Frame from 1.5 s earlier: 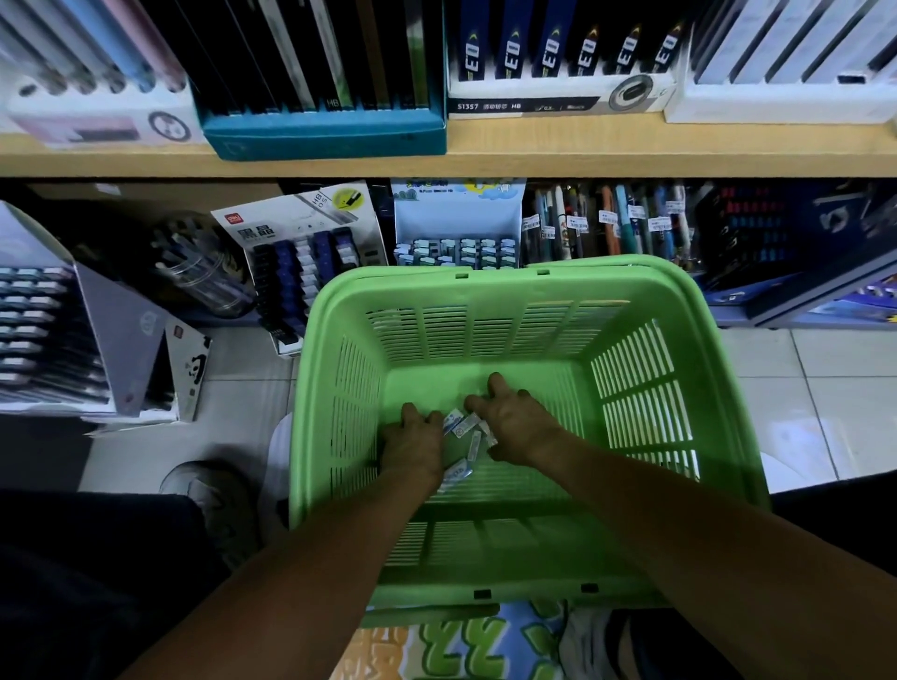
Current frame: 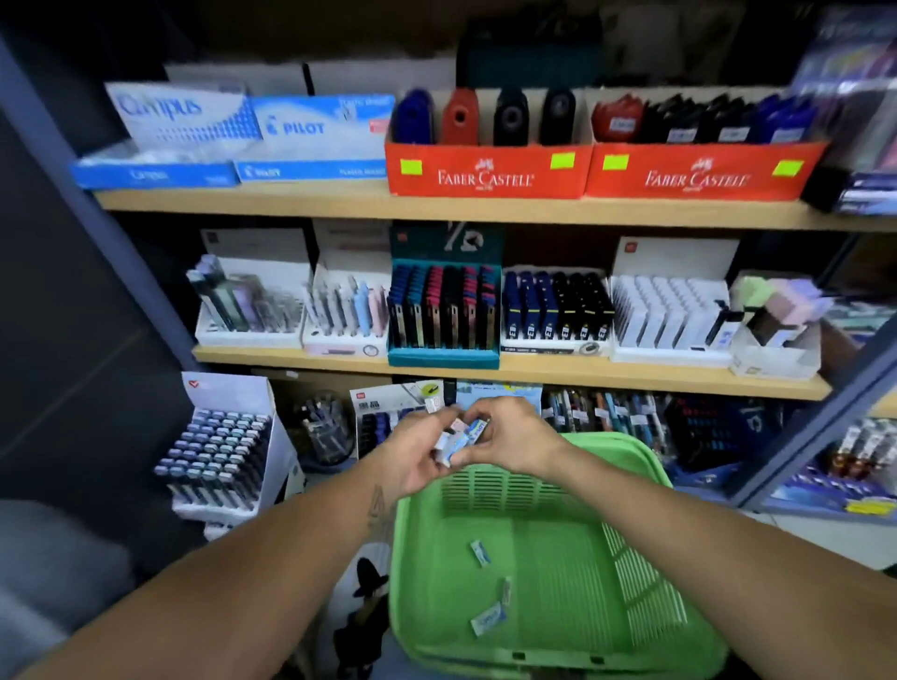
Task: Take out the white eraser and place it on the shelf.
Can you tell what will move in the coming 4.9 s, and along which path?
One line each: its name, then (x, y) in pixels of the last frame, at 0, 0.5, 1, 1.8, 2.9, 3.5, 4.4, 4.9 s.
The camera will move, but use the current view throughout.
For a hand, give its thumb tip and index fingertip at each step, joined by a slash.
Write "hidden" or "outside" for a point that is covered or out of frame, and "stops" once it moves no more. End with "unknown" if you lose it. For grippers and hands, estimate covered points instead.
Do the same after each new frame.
bunch of white erasers: (451, 437) (321, 264) (244, 120) (270, 140) (270, 144) (266, 138) (262, 139) (236, 125)
white eraser with blue sleeve: hidden (364, 262) (335, 107) hidden hidden hidden hidden hidden
left hand: (458, 407)/(464, 417) (345, 238)/(347, 258) (252, 91)/(262, 106) (277, 112)/(291, 126) (285, 112)/(289, 121) (274, 103)/(285, 108) (271, 110)/(275, 117) (239, 80)/(254, 102)
right hand: (449, 461)/(459, 431) (342, 288)/(353, 264) (342, 103)/(338, 90) (363, 136)/(357, 99) (258, 72)/(255, 63) (322, 114)/(320, 96) (358, 143)/(334, 117) (268, 141)/(259, 114)

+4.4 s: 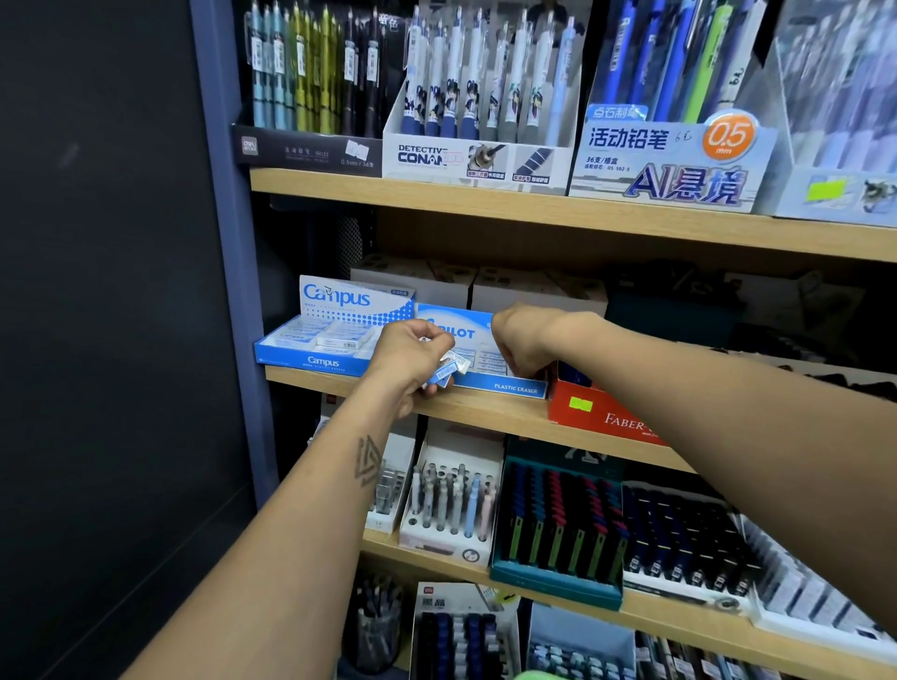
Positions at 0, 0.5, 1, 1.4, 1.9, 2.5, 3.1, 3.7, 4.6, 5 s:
bunch of white erasers: (448, 367) (438, 360) (440, 366) (445, 368) (450, 368) (451, 372) (448, 373) (449, 373) (398, 354) (398, 353)
white eraser with blue sleeve: hidden hidden (471, 329) (469, 337) (474, 325) (512, 371) hidden hidden hidden hidden
left hand: (451, 337)/(451, 341) (436, 316)/(445, 334) (458, 322)/(458, 343) (463, 333)/(463, 335) (465, 335)/(465, 343) (468, 341)/(462, 343) (467, 343)/(462, 345) (461, 342)/(460, 344) (414, 317)/(410, 335) (404, 308)/(407, 331)
right hand: (517, 370)/(508, 353) (455, 371)/(447, 344) (471, 348)/(475, 330) (480, 346)/(468, 326) (477, 337)/(472, 321) (523, 373)/(515, 365) (526, 377)/(516, 368) (516, 368)/(505, 357) (434, 351)/(435, 321) (430, 330)/(427, 317)

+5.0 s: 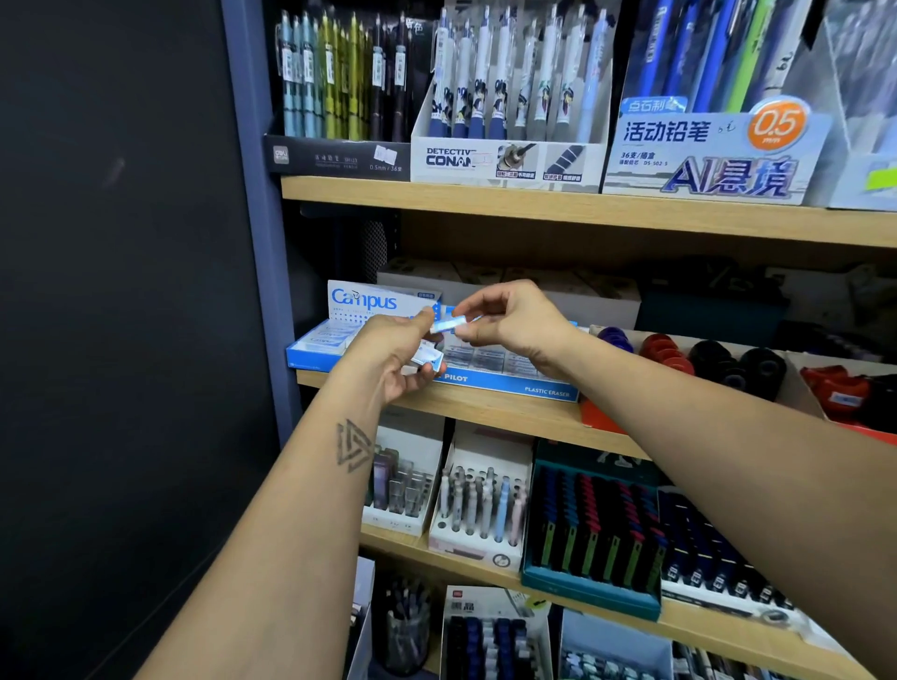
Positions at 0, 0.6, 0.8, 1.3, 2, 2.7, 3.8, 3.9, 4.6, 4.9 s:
bunch of white erasers: (428, 356) (412, 341) (408, 340) (420, 341) (358, 354) (328, 345) (418, 360) (416, 360) (394, 332) (413, 341)
white eraser with blue sleeve: (448, 322) (484, 331) (461, 346) hidden hidden hidden hidden hidden hidden hidden
white Campus eraser: hidden hidden hidden hidden (393, 321) (372, 352) hidden hidden hidden hidden
white eraser with blue sleeve: hidden hidden hidden hidden hidden hidden (460, 330) (460, 326) (465, 351) hidden
left hand: (433, 312)/(437, 335) (417, 310)/(424, 325) (427, 320)/(422, 324) (439, 324)/(442, 326) (378, 327)/(382, 329) (330, 349)/(331, 331) (449, 347)/(452, 341) (450, 346)/(451, 337) (394, 322)/(405, 313) (415, 335)/(422, 330)
right hand: (459, 333)/(456, 320) (473, 323)/(490, 315) (462, 342)/(482, 329) (452, 322)/(428, 311) (409, 335)/(402, 309) (373, 352)/(381, 347) (475, 335)/(467, 316) (476, 331)/(474, 313) (469, 350)/(471, 340) (456, 346)/(459, 347)

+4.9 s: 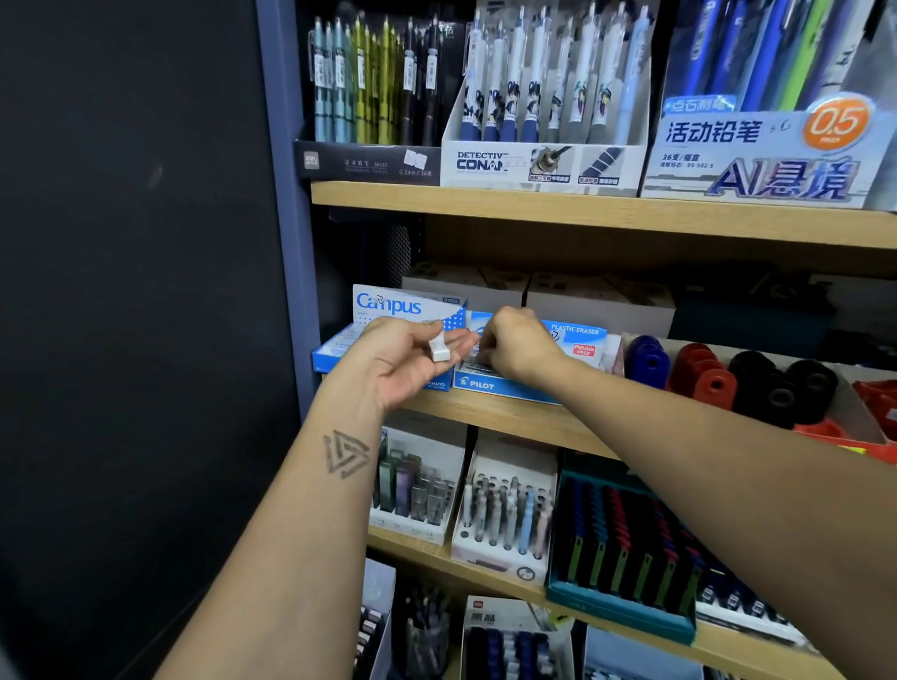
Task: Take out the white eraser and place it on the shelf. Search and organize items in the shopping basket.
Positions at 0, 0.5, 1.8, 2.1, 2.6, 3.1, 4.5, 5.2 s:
bunch of white erasers: (439, 346) (448, 371) hidden hidden hidden hidden hidden hidden
white eraser with blue sleeve: hidden (461, 327) (482, 358) hidden hidden hidden hidden hidden
white eraser with blue sleeve: hidden hidden (443, 341) (457, 332) (472, 328) (472, 315) hidden hidden
left hand: (442, 340)/(448, 335) (473, 349)/(472, 325) (439, 351)/(443, 317) (454, 334)/(456, 321) (453, 340)/(453, 332) (467, 346)/(466, 328) (593, 473)/(621, 474) outside
right hand: (482, 352)/(485, 353) (466, 330)/(466, 315) (502, 345)/(484, 340) (464, 343)/(465, 329) (478, 348)/(479, 318) (475, 329)/(475, 315) (648, 495)/(623, 496) outside

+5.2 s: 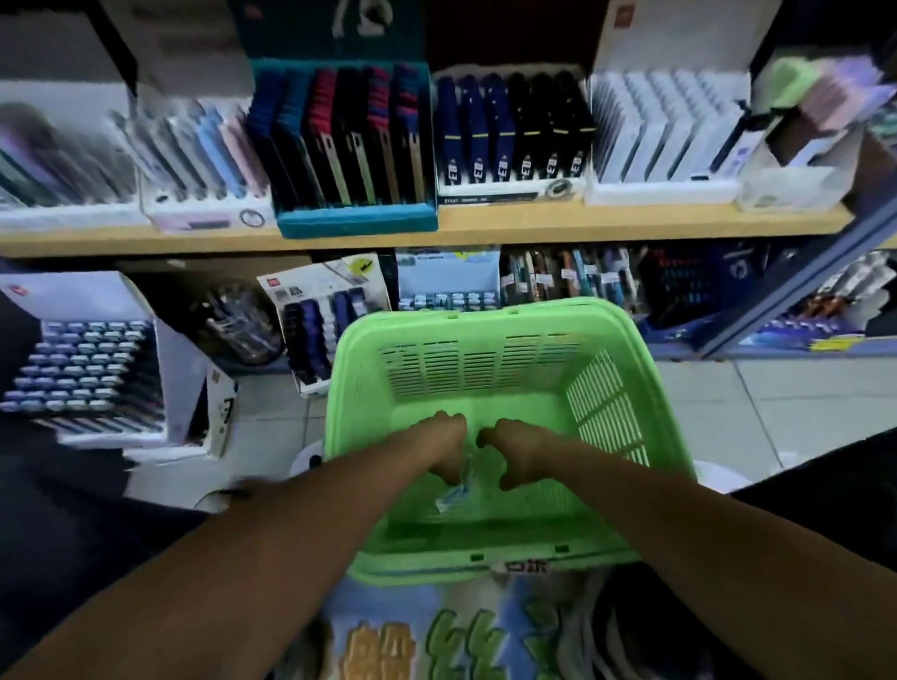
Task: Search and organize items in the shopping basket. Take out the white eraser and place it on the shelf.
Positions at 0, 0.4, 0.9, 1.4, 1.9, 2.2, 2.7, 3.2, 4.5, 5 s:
white eraser with blue sleeve: hidden hidden (476, 449) (446, 346) (277, 114) outside outside outside hidden hidden
white Campus eraser: (451, 498) (461, 486) (463, 462) (419, 383) (195, 100) outside outside outside outside outside
left hand: (453, 482)/(454, 432) (452, 516)/(452, 448) (462, 480)/(455, 457) (430, 388)/(430, 367) (240, 185)/(267, 144) outside outside outside outside outside
right hand: (505, 486)/(481, 438) (490, 481)/(462, 458) (489, 454)/(472, 446) (451, 375)/(442, 341) (283, 150)/(253, 94) outside outside outside outside outside

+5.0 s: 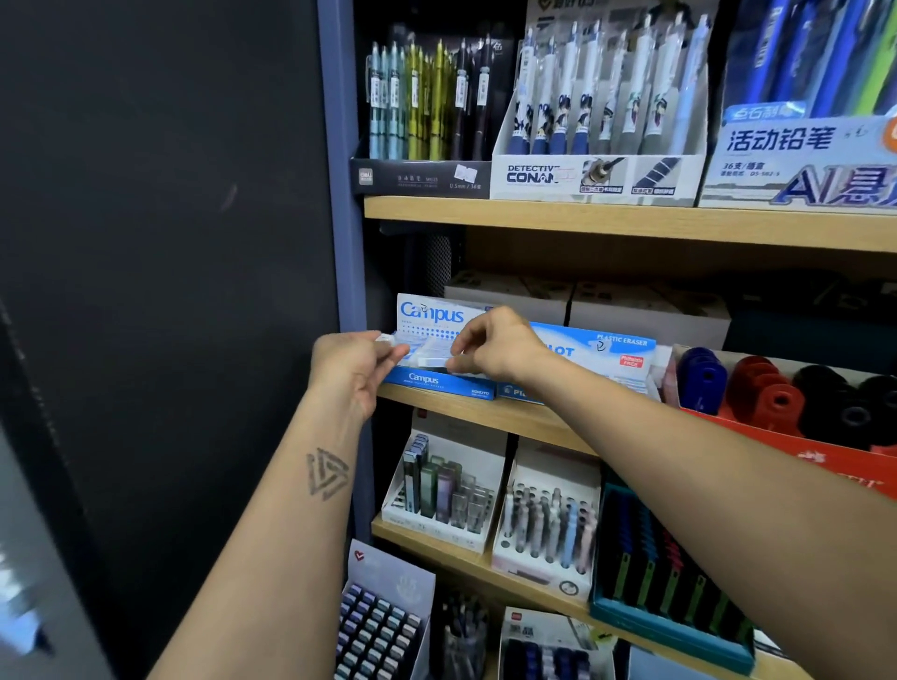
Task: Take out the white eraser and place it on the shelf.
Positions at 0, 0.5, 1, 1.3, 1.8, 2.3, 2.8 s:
white eraser with blue sleeve: (388, 341) (420, 340) (511, 334) (530, 328) (545, 336) (537, 341) hidden
left hand: (392, 351)/(387, 340) (428, 360)/(421, 338) (502, 354)/(497, 340) (545, 351)/(528, 338) (548, 343)/(541, 340) (526, 363)/(523, 338) (532, 385)/(536, 384)
right hand: (445, 369)/(456, 359) (468, 359)/(441, 343) (527, 340)/(525, 317) (539, 343)/(542, 327) (551, 359)/(548, 334) (552, 356)/(546, 336) (580, 362)/(574, 351)

